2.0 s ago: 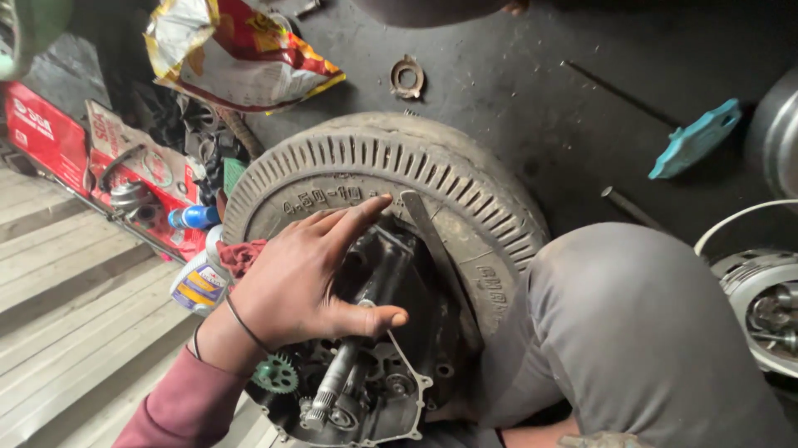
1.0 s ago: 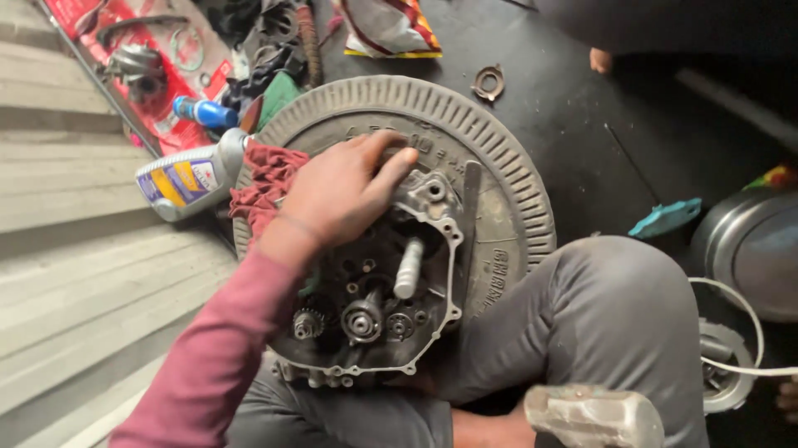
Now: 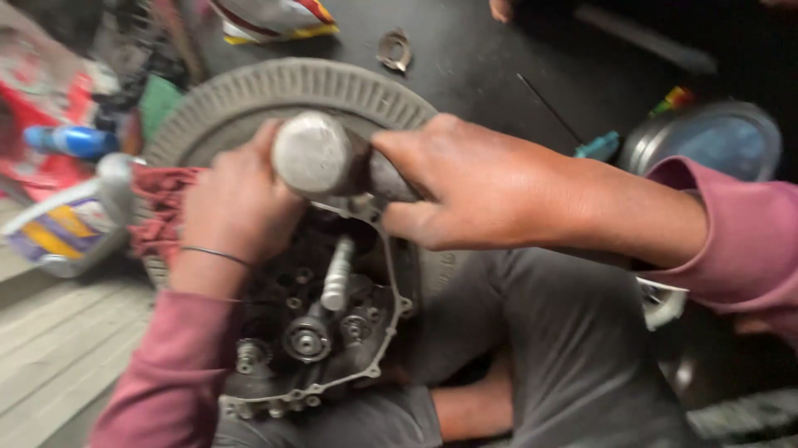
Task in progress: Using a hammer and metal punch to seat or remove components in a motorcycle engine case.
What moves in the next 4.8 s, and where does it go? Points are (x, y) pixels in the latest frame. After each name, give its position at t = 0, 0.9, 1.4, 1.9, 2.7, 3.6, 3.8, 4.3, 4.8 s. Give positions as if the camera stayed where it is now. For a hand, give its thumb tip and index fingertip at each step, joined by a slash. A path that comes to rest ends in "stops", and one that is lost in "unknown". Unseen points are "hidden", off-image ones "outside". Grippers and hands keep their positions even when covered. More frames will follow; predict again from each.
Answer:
short-handled sledge hammer: (349, 164) (472, 325) (441, 344) (428, 343) (436, 357) (494, 440) (472, 443) (457, 421) (473, 428)
engine case with green gear and shafts: (305, 280) (268, 298) (266, 301) (254, 304) (253, 316) (240, 348) stops
left hand: (307, 165)/(287, 133) (255, 146)/(235, 160) (148, 356)/(149, 336) (159, 339)/(176, 328) (160, 344)/(171, 340) (311, 367)/(252, 346) (307, 360)/(257, 344) (325, 366)/(270, 346) (307, 384)/(254, 359)
right hand: (393, 217)/(396, 180) (446, 367)/(451, 352) (417, 359)/(424, 351) (407, 361)/(413, 348) (410, 364)/(416, 356) outside outside/(485, 441) outside/(471, 389) outside/(461, 444)

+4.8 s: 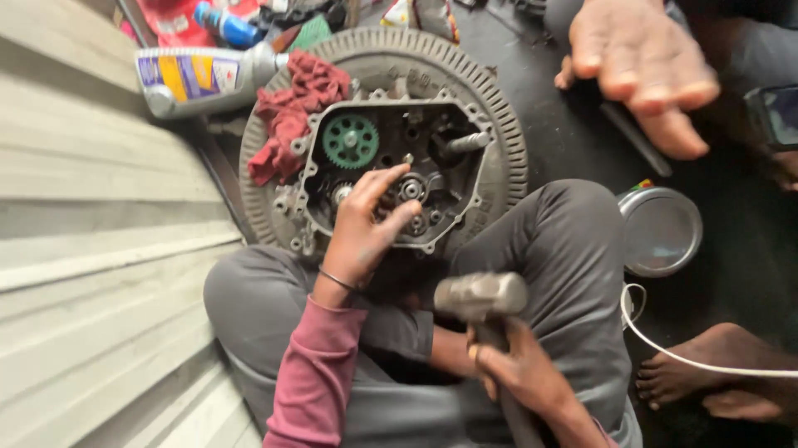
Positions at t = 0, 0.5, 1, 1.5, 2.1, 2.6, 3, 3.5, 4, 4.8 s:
short-handled sledge hammer: (489, 324) (462, 218) (467, 220) (443, 186) (457, 189) (446, 236) (457, 229) (456, 192) (456, 218) (441, 194)
engine case with green gear and shafts: (389, 164) (380, 160) (374, 160) (371, 163) (365, 159) (365, 163) (367, 163) (368, 165) (362, 160) (375, 167)
left hand: (415, 211)/(405, 167) (403, 192)/(407, 161) (396, 183)/(395, 159) (391, 174)/(388, 179) (386, 171)/(378, 178) (389, 175)/(378, 180) (389, 173)/(380, 180) stops
right hand: (472, 354)/(470, 342) (438, 243)/(444, 233) (435, 235)/(441, 225) (424, 207)/(429, 197) (433, 213)/(438, 202) (429, 255)/(434, 248) (433, 246)/(437, 239) (431, 209)/(435, 200) (432, 238)/(435, 230) (424, 210)/(431, 202)

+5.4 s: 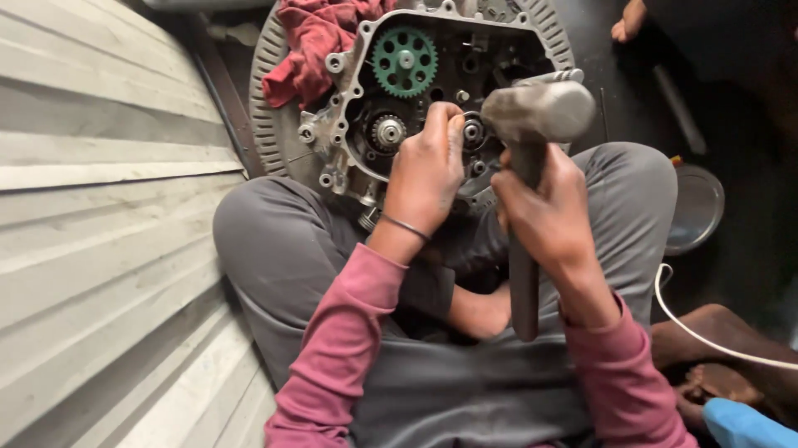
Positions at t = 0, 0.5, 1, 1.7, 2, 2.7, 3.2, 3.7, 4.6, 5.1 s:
short-handled sledge hammer: (529, 152) (559, 245) (561, 221) (577, 221) (585, 225) (554, 187) (525, 183) (539, 195) (512, 172) (520, 150)
engine case with green gear and shafts: (441, 100) (450, 111) (460, 110) (478, 96) (489, 104) (474, 108) (463, 111) (459, 118) (433, 113) (428, 111)
left hand: (461, 120)/(452, 120) (468, 131)/(480, 130) (476, 129)/(487, 133) (472, 124)/(482, 121) (494, 127)/(490, 129) (460, 156)/(456, 140) (457, 149)/(456, 135) (453, 146)/(452, 134) (396, 137)/(390, 115) (440, 131)/(431, 116)
right hand: (498, 182)/(507, 170) (531, 262)/(533, 247) (559, 248)/(542, 232) (564, 244)/(553, 233) (584, 249)/(564, 245) (529, 207)/(522, 201) (505, 203)/(509, 198) (510, 216)/(511, 210) (485, 189)/(494, 168) (487, 178)/(492, 164)

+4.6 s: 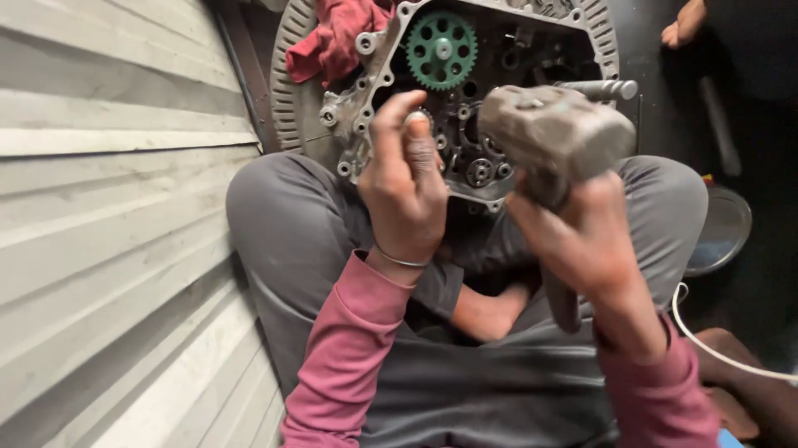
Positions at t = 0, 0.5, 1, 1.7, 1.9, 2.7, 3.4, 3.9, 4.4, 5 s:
short-handled sledge hammer: (551, 174) (563, 150) (594, 179) (620, 193) (617, 223) (610, 267) (590, 246) (598, 246) (605, 252) (604, 255)
engine case with green gear and shafts: (474, 100) (465, 96) (467, 107) (473, 104) (474, 105) (502, 109) (569, 86) (518, 93) (564, 89) (566, 97)
left hand: (430, 121)/(427, 96) (477, 119)/(469, 102) (494, 107)/(521, 130) (497, 106)/(514, 122) (540, 125)/(519, 134) (516, 143)/(525, 130) (598, 106)/(569, 147) (526, 207)/(503, 180) (578, 119)/(557, 156) (587, 145)/(543, 180)
right hand: (519, 189)/(531, 167) (521, 177)/(528, 162) (549, 197)/(558, 183) (572, 212)/(581, 196) (574, 243)/(578, 224) (595, 301)/(583, 270) (579, 263)/(568, 251) (588, 266)/(575, 253) (594, 266)/(582, 256) (593, 270)/(583, 264)

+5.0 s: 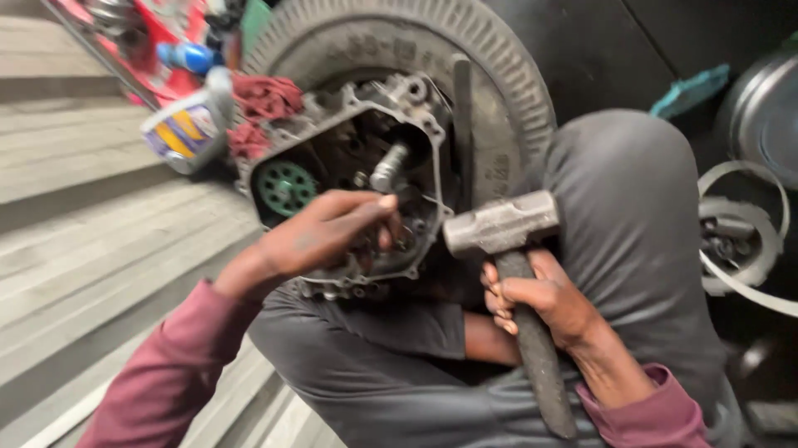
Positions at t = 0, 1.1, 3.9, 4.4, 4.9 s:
short-handled sledge hammer: (512, 263) (513, 254) hidden (434, 52) (434, 52)
engine case with green gear and shafts: (349, 187) (373, 155) (295, 228) (311, 222) (315, 219)
left hand: (394, 208)/(385, 249) (381, 218)/(362, 191) (266, 270)/(254, 267) (254, 270)/(265, 256) (256, 289)/(274, 255)

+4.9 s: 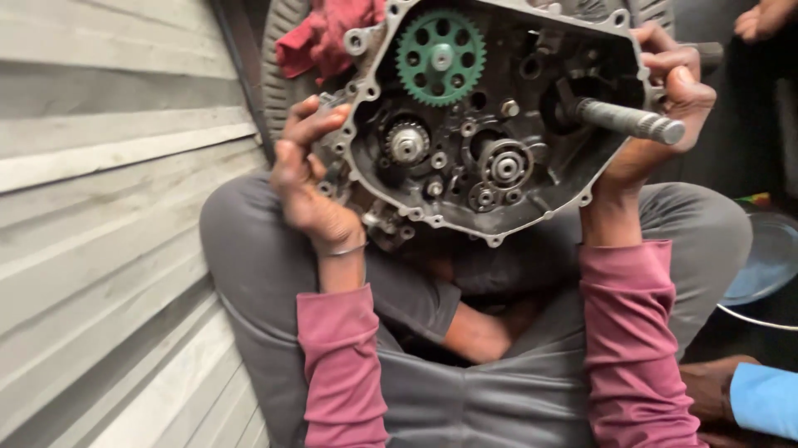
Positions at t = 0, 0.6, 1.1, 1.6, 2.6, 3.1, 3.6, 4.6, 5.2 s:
short-handled sledge hammer: (706, 55) (706, 55) (706, 55) (706, 55) (706, 55) (736, 203) (771, 368) (578, 248) (571, 246)
engine case with green gear and shafts: (489, 115) (493, 116) (508, 110) (511, 111) (509, 97) (509, 95) (516, 94) (497, 124) (495, 122)
left hand: (284, 145)/(334, 117) (266, 115)/(299, 93) (295, 103)/(341, 90) (304, 110)/(337, 87) (282, 118)/(290, 79) (433, 260)/(385, 219) (373, 227)/(385, 180) (374, 241)/(395, 191) (371, 234)/(397, 201)
right hand: (671, 72)/(651, 68) (652, 77)/(664, 66) (711, 60)/(685, 51) (710, 68)/(697, 62) unknown

